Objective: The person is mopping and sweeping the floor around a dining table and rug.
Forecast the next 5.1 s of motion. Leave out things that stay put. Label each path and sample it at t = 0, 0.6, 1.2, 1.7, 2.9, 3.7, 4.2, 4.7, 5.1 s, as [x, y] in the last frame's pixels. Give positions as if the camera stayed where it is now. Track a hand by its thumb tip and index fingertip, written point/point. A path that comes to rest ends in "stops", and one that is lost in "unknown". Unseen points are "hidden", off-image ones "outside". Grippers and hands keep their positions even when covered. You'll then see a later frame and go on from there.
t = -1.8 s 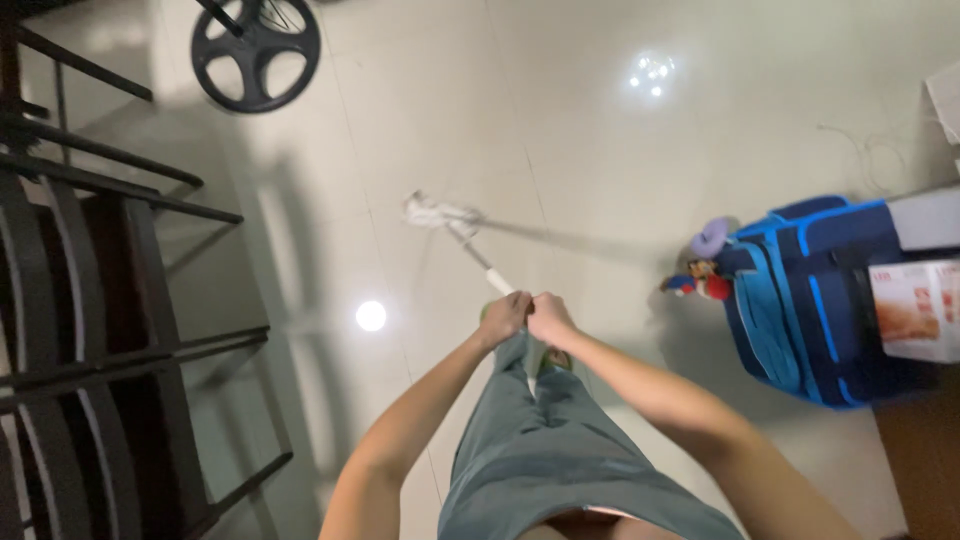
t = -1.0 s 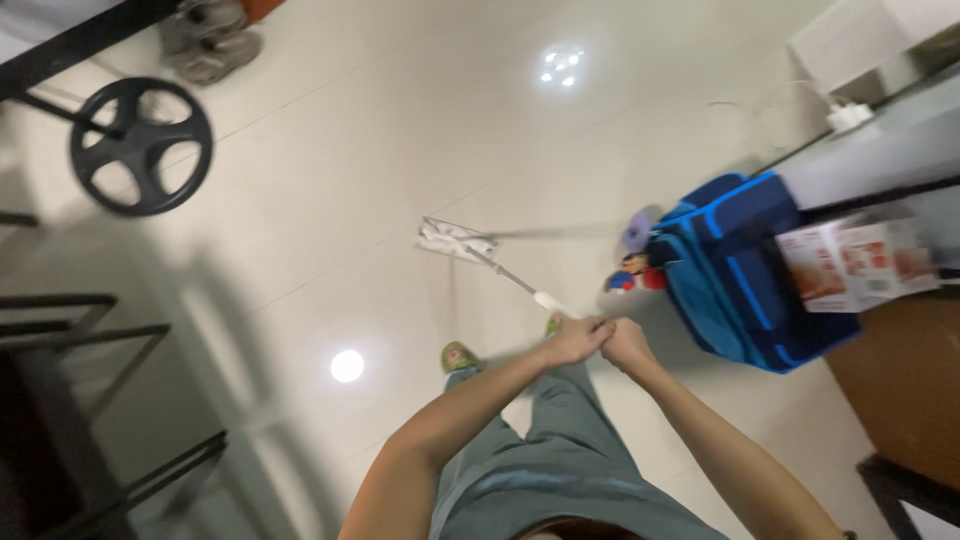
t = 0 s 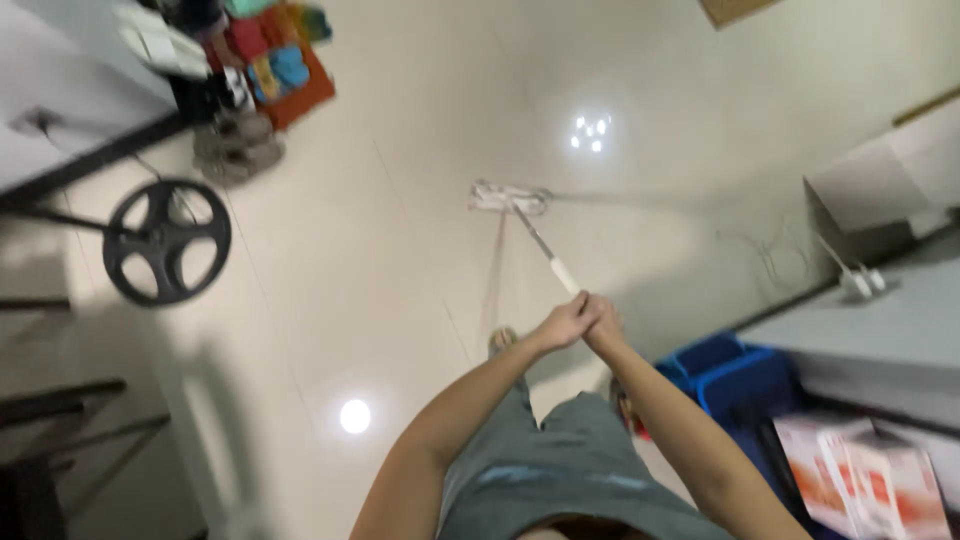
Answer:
flat mop with white grip: [540, 241] [545, 72] outside outside outside outside outside outside outside
left hand: [598, 298]/[582, 281] [591, 131]/[578, 120] outside outside outside outside outside outside outside
right hand: [575, 306]/[582, 307] [568, 133]/[572, 136] outside outside outside outside outside outside outside

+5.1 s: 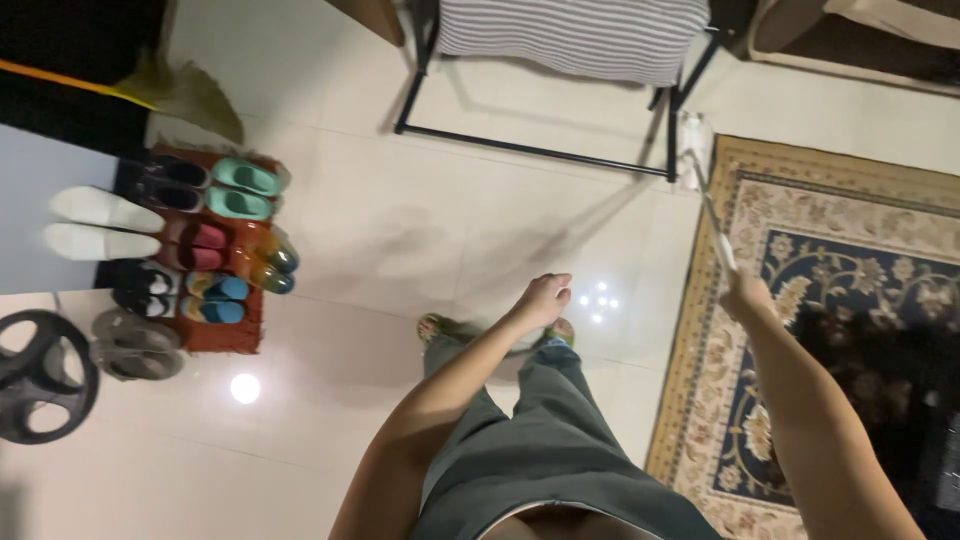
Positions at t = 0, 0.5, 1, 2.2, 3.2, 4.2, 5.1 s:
flat mop with white grip: [711, 210] [678, 268] [494, 235] [296, 170] outside outside outside
left hand: [569, 289]/[571, 275] [599, 290]/[601, 276] [501, 270]/[505, 257] [243, 204]/[250, 202] outside outside outside
right hand: [728, 294]/[733, 275] [734, 370]/[728, 343] [547, 316]/[542, 293] [314, 237]/[327, 238] outside outside outside

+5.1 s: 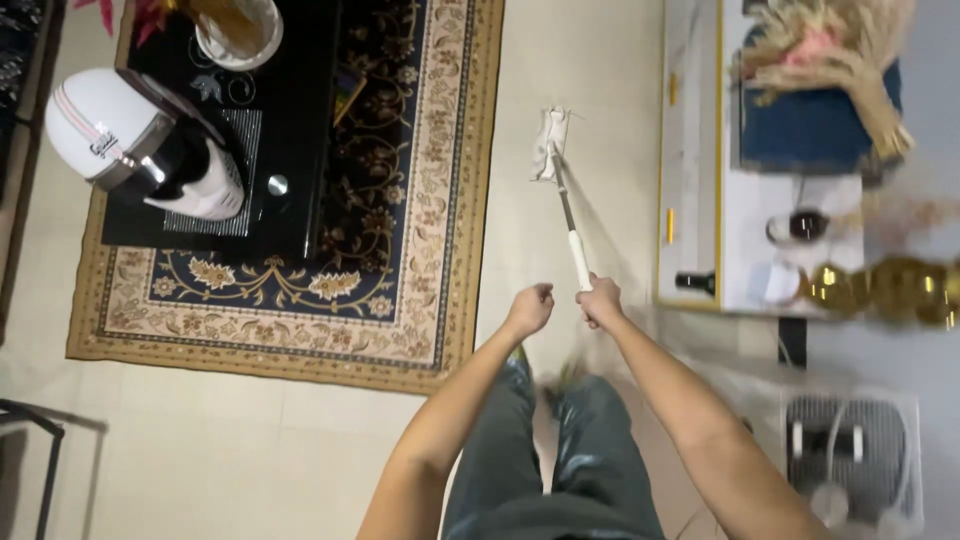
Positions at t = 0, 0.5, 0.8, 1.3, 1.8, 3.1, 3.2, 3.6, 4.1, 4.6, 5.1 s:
flat mop with white grip: [567, 207] [563, 97] [559, 102] [546, 114] [540, 117] [540, 117] [540, 117] [540, 117] [540, 117] [543, 106] [545, 101]
navy and gold patterned rug: [307, 172] [307, 172] [307, 172] [307, 172] [337, 224] [301, 263] [302, 266] [318, 265] [306, 254] [323, 232] [323, 232]
left hand: [550, 294]/[550, 284] [527, 201]/[524, 193] [502, 201]/[496, 192] [496, 217]/[478, 195] [481, 240]/[467, 219] [318, 246]/[313, 244] [308, 243]/[309, 242] [392, 251]/[376, 245] [348, 262]/[325, 253] [436, 229]/[432, 210] [555, 203]/[545, 190]
right hand: [581, 297]/[592, 271] [584, 192]/[591, 197] [573, 206]/[582, 204] [544, 210]/[547, 212] [468, 209]/[472, 209] [400, 249]/[389, 229] [399, 263]/[386, 244] [410, 262]/[390, 256] [434, 225]/[421, 220] [540, 185]/[549, 156] [544, 166]/[550, 150]

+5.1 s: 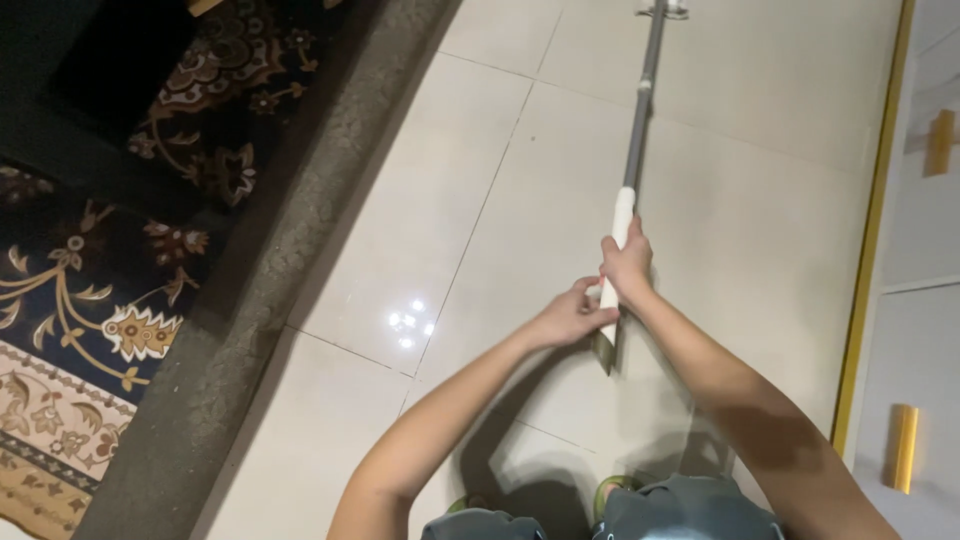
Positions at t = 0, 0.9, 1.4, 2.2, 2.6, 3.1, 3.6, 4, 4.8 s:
flat mop with white grip: [639, 127] [649, 121] [660, 16] [600, 112] [588, 185] [618, 97] [567, 50] [588, 28] [454, 203]
left hand: [614, 316]/[597, 282] [565, 252]/[567, 243] [550, 236]/[551, 229] [572, 219]/[578, 207] [562, 224]/[568, 215] [600, 233]/[591, 217] [546, 182]/[537, 156] [600, 151]/[576, 126] [480, 517]/[454, 422]
right hand: [610, 238]/[628, 212] [657, 227]/[676, 189] [663, 71]/[673, 35] [649, 219]/[651, 166] [654, 337]/[659, 282] [607, 198]/[632, 162] [537, 135]/[548, 119] [576, 93]/[591, 62] [456, 341]/[479, 291]

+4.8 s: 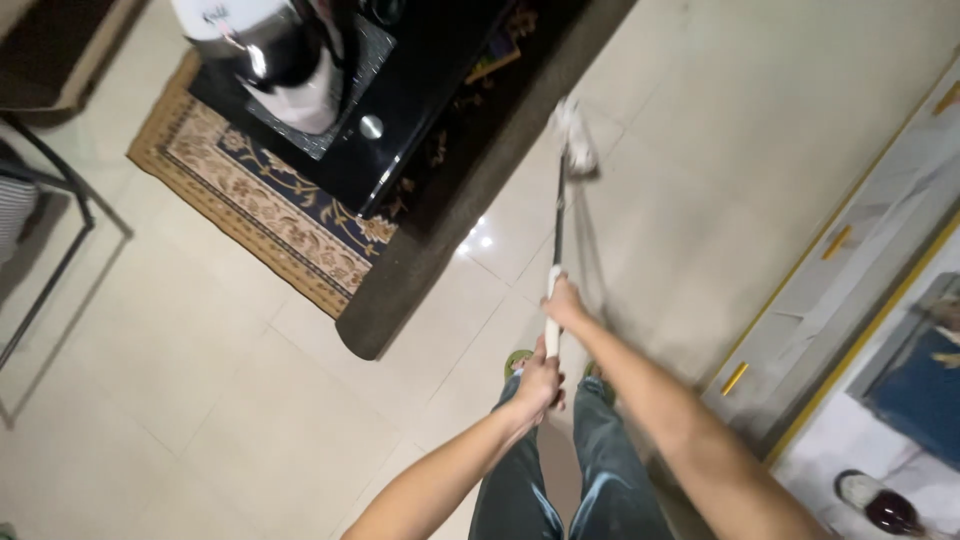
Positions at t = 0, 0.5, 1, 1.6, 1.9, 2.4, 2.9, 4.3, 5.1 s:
flat mop with white grip: [559, 233] [582, 246] [775, 90] outside outside outside [789, 32] outside outside
left hand: [553, 358]/[547, 331] [583, 339]/[575, 311] [742, 231]/[712, 206] [843, 37]/[778, 20] outside outside [867, 120]/[853, 135] outside outside/[896, 0]
right hand: [543, 296]/[559, 274] [558, 289]/[563, 283] [756, 194]/[735, 190] [827, 16]/[809, 10] outside outside [800, 141]/[791, 141] outside outside

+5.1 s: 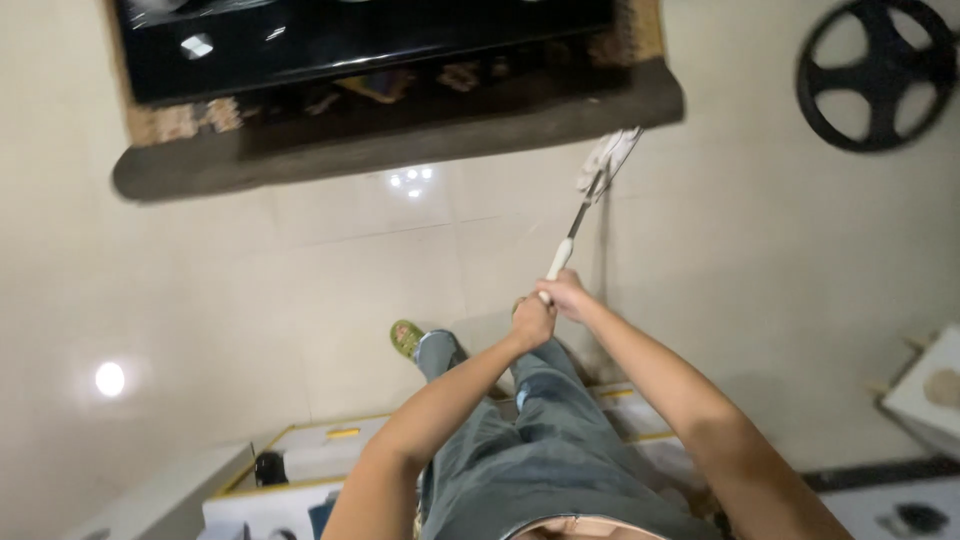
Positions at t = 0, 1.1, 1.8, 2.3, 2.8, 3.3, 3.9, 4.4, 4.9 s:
flat mop with white grip: [578, 220] [250, 285] [403, 247] [335, 221] [248, 199] [230, 172] [95, 183] [162, 197] [62, 202]
left hand: [556, 304]/[543, 299] [298, 345]/[299, 346] [451, 257]/[445, 252] [368, 280]/[373, 278] [292, 262]/[300, 257] [257, 220]/[265, 219] [232, 243]/[239, 244] [208, 186]/[221, 185] [158, 235]/[173, 233]
right hand: [535, 282]/[538, 284] [282, 336]/[291, 339] [508, 288]/[498, 261] [426, 237]/[419, 218] [335, 195]/[332, 177] [317, 140]/[312, 132] [164, 162]/[168, 162] [236, 178]/[239, 177] [134, 189]/[141, 187]

